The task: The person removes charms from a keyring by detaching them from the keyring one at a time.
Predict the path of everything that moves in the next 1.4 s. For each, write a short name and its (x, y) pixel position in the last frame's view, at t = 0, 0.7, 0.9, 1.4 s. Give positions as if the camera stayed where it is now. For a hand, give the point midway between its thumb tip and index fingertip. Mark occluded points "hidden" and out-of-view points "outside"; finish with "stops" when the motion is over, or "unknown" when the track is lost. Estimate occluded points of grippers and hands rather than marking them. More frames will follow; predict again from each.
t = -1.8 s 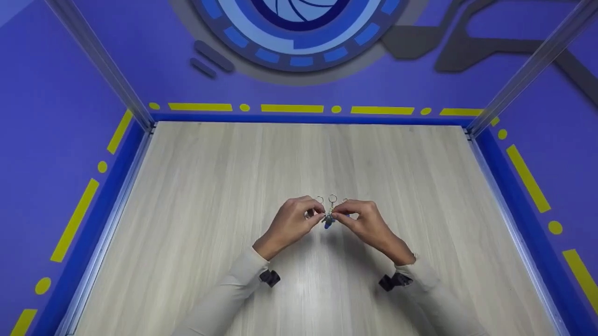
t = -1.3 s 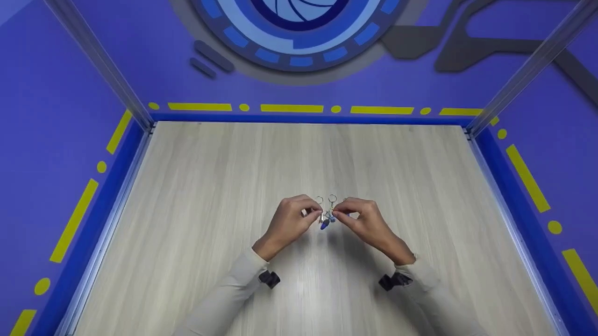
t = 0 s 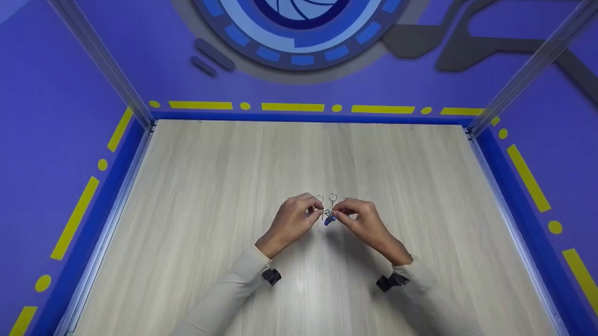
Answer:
metal keyring with key: (323, 214) (319, 212) (312, 213) (289, 220)
dark blue charm with ring: (329, 219) (331, 220) (337, 222) (359, 225)
left hand: (325, 214) (320, 211) (313, 213) (292, 218)
right hand: (335, 216) (339, 216) (346, 218) (367, 221)

